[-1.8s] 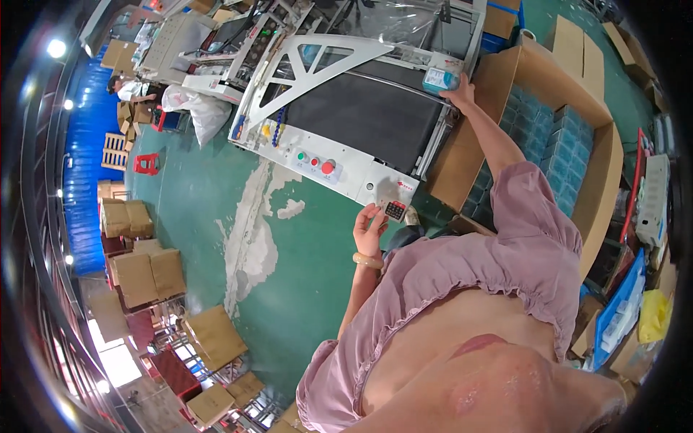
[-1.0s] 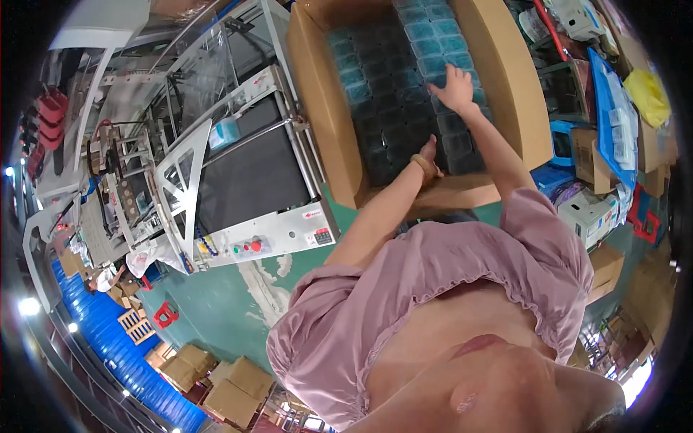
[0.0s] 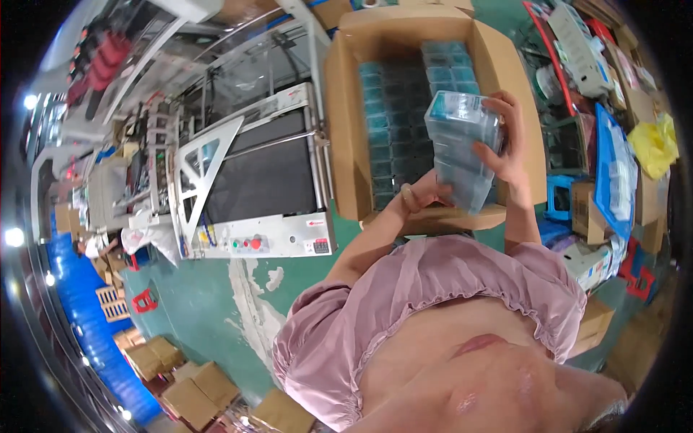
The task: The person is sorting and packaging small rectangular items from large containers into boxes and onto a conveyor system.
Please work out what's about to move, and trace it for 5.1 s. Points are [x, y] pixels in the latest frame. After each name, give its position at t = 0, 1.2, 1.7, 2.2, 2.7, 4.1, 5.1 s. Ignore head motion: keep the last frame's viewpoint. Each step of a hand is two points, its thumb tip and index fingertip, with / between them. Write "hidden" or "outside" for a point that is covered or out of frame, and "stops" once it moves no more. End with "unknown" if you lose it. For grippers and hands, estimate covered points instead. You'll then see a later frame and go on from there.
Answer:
clear plastic box with blue label: [463, 117] [265, 144] [162, 268] [162, 268] hidden hidden hidden
clear plastic box with blue label: [463, 144] [264, 296] [266, 270] [266, 266] [255, 126] [162, 228] [162, 228]
clear plastic box with blue label: [463, 165] [287, 274] [290, 266] [292, 257] [295, 248] [291, 250] [284, 147]
clear plastic box with blue label: [465, 183] hidden hidden hidden hidden hidden [283, 266]
clear plastic box with blue label: [467, 200] hidden hidden hidden hidden hidden [321, 246]
left hand: [452, 178]/[465, 170] [314, 287]/[300, 277] [316, 266]/[296, 254] [327, 253]/[293, 235] [324, 260]/[289, 245] stops
right hand: [477, 143]/[487, 104] [292, 107]/[320, 105] [268, 189]/[256, 170] [310, 250]/[260, 231] [280, 118]/[281, 109] [307, 249]/[262, 228] [302, 152]/[300, 137]

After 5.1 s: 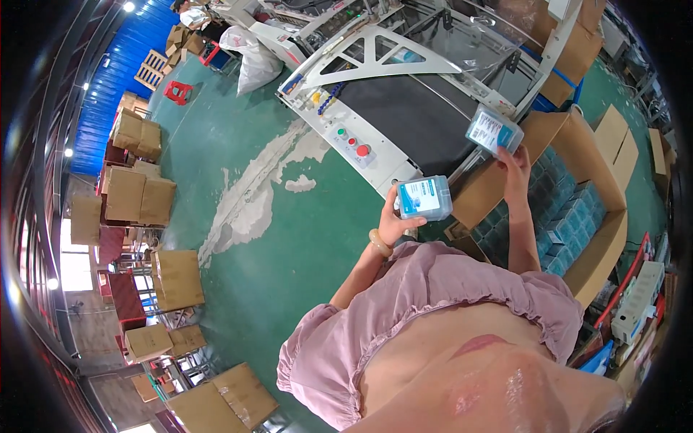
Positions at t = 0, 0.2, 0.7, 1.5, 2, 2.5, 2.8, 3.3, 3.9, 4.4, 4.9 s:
clear plastic box with blue label: [494, 131] [503, 127] [496, 120] [404, 56] [404, 56] [404, 56] [404, 56] hidden hidden hidden hidden
clear plastic box with blue label: [422, 197] [422, 196] [421, 193] [420, 187] [452, 157] [478, 152] [503, 123] [490, 120] [458, 91] stops
clear plastic box with blue label: [431, 213] [432, 213] [428, 213] [422, 214] [433, 210] [431, 213] [427, 212] [416, 213] [419, 200] [430, 196] [473, 175]
right hand: [501, 150]/[506, 140] [513, 138]/[516, 136] [499, 120]/[512, 138] [438, 212]/[430, 169] [463, 167]/[463, 154] [488, 163]/[490, 154] [510, 130]/[513, 136] [494, 118]/[506, 136] [453, 199]/[454, 172] [450, 206]/[449, 180] [476, 180]/[486, 160]

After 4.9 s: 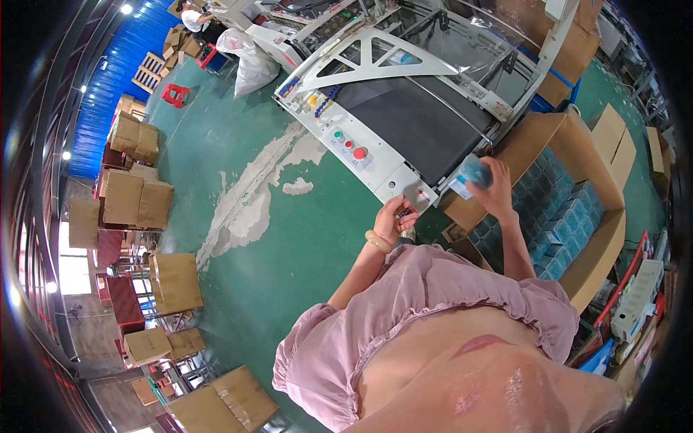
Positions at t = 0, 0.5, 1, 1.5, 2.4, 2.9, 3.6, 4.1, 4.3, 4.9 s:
clear plastic box with blue label: [471, 176] [502, 119] [486, 118] [460, 92] [460, 92] hidden hidden hidden hidden hidden
clear plastic box with blue label: hidden hidden hidden hidden [631, 193] [601, 136] [474, 108] [425, 78] stops
clear plastic box with blue label: hidden hidden hidden hidden [607, 213] [537, 190] [375, 180] [419, 167] [438, 169] [501, 123]
stack of clear plastic boxes: hidden hidden hidden hidden [601, 221] [537, 206] [402, 183] [424, 194] [424, 198] [420, 194]
left hand: [400, 198]/[404, 197] [396, 202]/[403, 202] [415, 211]/[419, 212] [535, 231]/[531, 242] [552, 227]/[556, 211] [497, 220]/[504, 174] [389, 225]/[379, 195] [421, 213]/[412, 179] [428, 220]/[416, 180] [422, 224]/[406, 183]
right hand: [474, 181]/[484, 161] [506, 121]/[518, 136] [493, 121]/[494, 131] [576, 198]/[584, 195] [608, 224]/[628, 205] [590, 154]/[607, 129] [479, 112]/[496, 126] [447, 203]/[441, 154] [464, 199]/[466, 151] [509, 141]/[512, 126]

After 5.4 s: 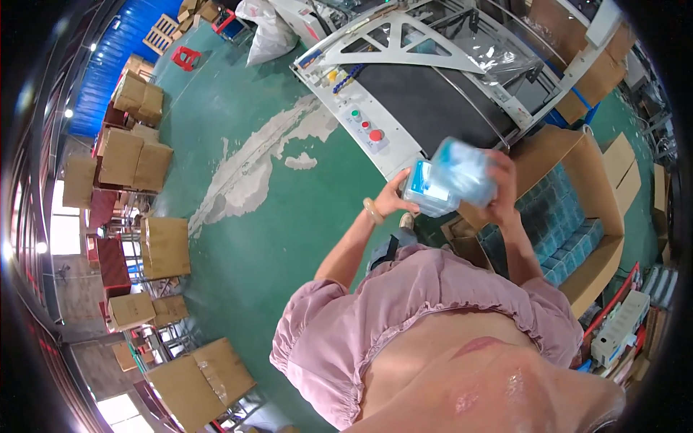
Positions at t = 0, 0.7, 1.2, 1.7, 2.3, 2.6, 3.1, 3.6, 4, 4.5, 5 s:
clear plastic box with blue label: hidden hidden hidden hidden outside outside outside [216, 27] [218, 47] [214, 69] [210, 74]
clear plastic box with blue label: hidden hidden hidden hidden outside outside outside [249, 8] [252, 32] [251, 62] [246, 74]
clear plastic box with blue label: [466, 172] [419, 144] [427, 163] [427, 163] [427, 163] [427, 163] [427, 163] [427, 163] [427, 163] hidden hidden
stack of clear plastic boxes: [430, 188] [415, 163] [418, 170] [418, 170] [418, 170] [418, 170] [418, 170] [418, 170] [418, 170] hidden hidden
clear plastic wrapping film: hidden hidden hidden hidden outside outside outside [222, 15] [226, 35] [222, 61] [219, 67]
left hand: [417, 210]/[415, 169] [403, 177]/[406, 135] [234, 107]/[225, 98] [232, 39]/[230, 34] [248, 29]/[249, 31] outside outside [221, 12]/[229, 7] [225, 29]/[234, 28] [227, 50]/[234, 63] [222, 53]/[229, 67]
right hand: [472, 192]/[490, 163] [417, 169]/[432, 136] [251, 104]/[250, 90] outside outside outside outside [221, 8]/[223, 10] [230, 26]/[231, 32] [225, 57]/[220, 64] [230, 70]/[232, 70]

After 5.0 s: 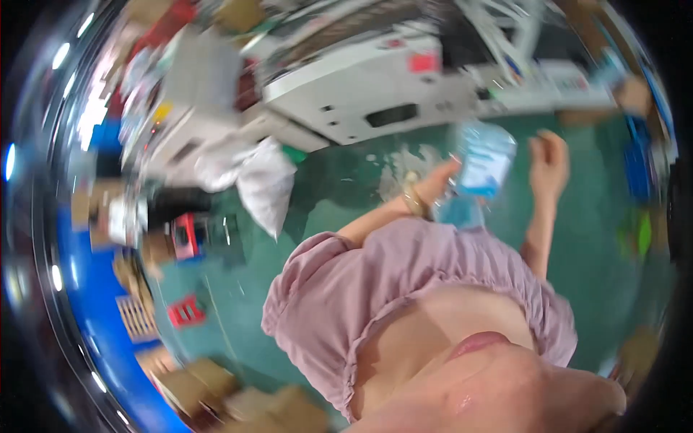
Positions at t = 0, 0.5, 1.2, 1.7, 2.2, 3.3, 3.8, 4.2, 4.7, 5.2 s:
clear plastic box with blue label: [458, 211] [431, 209] [332, 269] [282, 280] [217, 225] [284, 187] [282, 195] [242, 209] [316, 205] [477, 233]
clear plastic box with blue label: [484, 158] [439, 160] [338, 259] [285, 263] [231, 222] [274, 219] [288, 226] [254, 232] [263, 192] [411, 160]
clear plastic wrapping film: [467, 182] [418, 177] [319, 252] [267, 279] [211, 267] hidden hidden hidden hidden hidden
left hand: [457, 152]/[484, 163] [406, 164]/[424, 156] [329, 261]/[330, 250] [273, 283]/[271, 278] [203, 270]/[203, 268] [258, 157]/[260, 151] [283, 238]/[292, 207] [255, 246]/[259, 214] [251, 194]/[272, 192] [390, 156]/[424, 170]
right hand: [532, 147]/[535, 142] [443, 144]/[437, 123] [337, 261]/[320, 244] [285, 275]/[277, 261] [223, 221]/[221, 209] [275, 210]/[291, 198] [285, 219]/[301, 192] [246, 234]/[255, 200] [314, 244]/[324, 216] [479, 271]/[470, 231]

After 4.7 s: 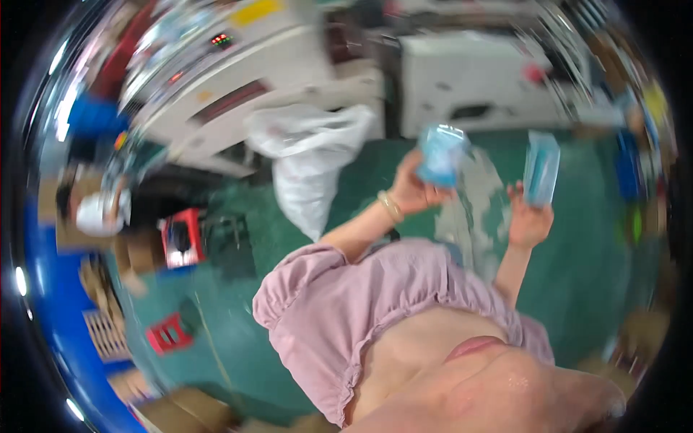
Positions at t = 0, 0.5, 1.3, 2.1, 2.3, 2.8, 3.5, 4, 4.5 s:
clear plastic box with blue label: [541, 169] [606, 198] [644, 180] [643, 96] [623, 71] [603, 61] [608, 64] stops
clear plastic box with blue label: [442, 155] [576, 143] [632, 140] [611, 91] [602, 93] [618, 116] [628, 136] [648, 125] [650, 121]
left hand: [423, 155]/[449, 157] [571, 137]/[578, 152] [628, 147]/[631, 127] [617, 101]/[604, 91] [609, 101]/[599, 100] [623, 117]/[615, 123] [631, 134]/[628, 146] [645, 124]/[653, 137] [654, 133]/[644, 112]
right hand: [545, 209]/[541, 182] [612, 223]/[602, 197] [650, 184]/[651, 185] [646, 96]/[639, 89] [630, 76]/[624, 72] [607, 59]/[604, 60] [612, 63]/[608, 62] stops

